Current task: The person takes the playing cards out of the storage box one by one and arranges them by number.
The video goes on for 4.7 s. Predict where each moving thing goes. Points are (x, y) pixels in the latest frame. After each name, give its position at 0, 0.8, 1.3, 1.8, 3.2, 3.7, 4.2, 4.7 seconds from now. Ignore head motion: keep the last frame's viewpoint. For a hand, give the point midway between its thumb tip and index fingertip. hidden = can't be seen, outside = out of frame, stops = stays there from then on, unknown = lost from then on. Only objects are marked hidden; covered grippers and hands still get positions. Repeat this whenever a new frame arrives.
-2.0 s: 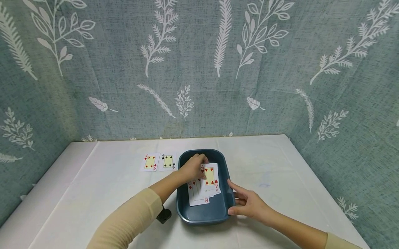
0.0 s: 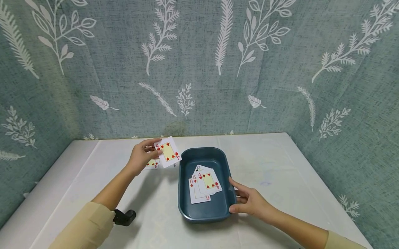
four of hearts playing card: (168, 151) (140, 151) (131, 155) (127, 161) (133, 160) stops
left hand: (157, 145) (127, 145) (118, 148) (115, 154) (126, 152) (125, 153) (131, 151) (148, 148)

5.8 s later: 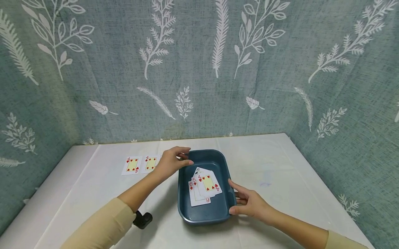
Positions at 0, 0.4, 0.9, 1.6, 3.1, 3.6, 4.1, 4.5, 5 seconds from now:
four of hearts playing card: (208, 183) (208, 183) (208, 183) (208, 184) (201, 163) (188, 157) (159, 154) (143, 157) (122, 158)
left hand: (187, 155) (200, 162) (207, 172) (203, 180) (196, 154) (181, 147) (154, 144) (137, 147) (115, 148)

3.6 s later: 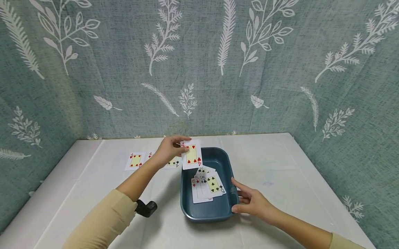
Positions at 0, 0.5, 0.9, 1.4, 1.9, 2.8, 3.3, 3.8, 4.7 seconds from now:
four of hearts playing card: (191, 154) (162, 151) (147, 154) (126, 154) (112, 159) (111, 161) (116, 160) (118, 161) (119, 161)
left hand: (185, 145) (158, 141) (141, 143) (119, 144) (104, 149) (104, 155) (111, 155) stops

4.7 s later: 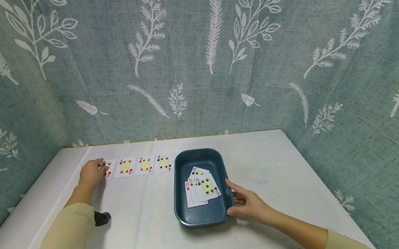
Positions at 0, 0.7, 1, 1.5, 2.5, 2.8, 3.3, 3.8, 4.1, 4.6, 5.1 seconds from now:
left hand: (101, 163) (107, 160) (115, 158) (130, 154) (171, 162) (181, 165) (193, 165) (198, 170) (199, 177) (195, 183) (196, 178)

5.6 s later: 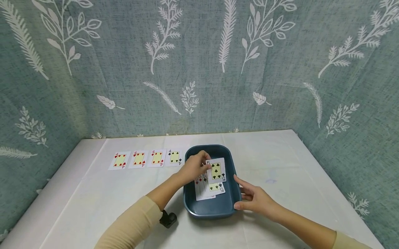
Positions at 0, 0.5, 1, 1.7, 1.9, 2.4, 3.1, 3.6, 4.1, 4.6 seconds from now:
five of clubs playing card: (216, 170) (211, 164) (197, 157) (172, 164) (169, 166) (171, 175) (172, 181) stops
left hand: (206, 163) (202, 155) (187, 149) (162, 156) (159, 157) (163, 166) (164, 172) stops

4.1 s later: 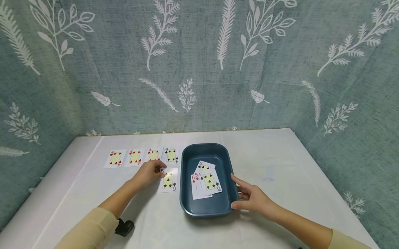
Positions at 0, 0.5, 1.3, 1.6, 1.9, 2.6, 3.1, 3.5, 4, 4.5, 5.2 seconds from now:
five of spades playing card: (209, 181) (209, 181) (209, 181) (209, 181) (209, 181) (209, 181) (210, 182) (210, 183) (211, 179) (212, 170) (205, 167)
left hand: (160, 172) (160, 172) (173, 160) (183, 162) (193, 163) (204, 166) (201, 176) (199, 178) (201, 173) (204, 164) (196, 160)

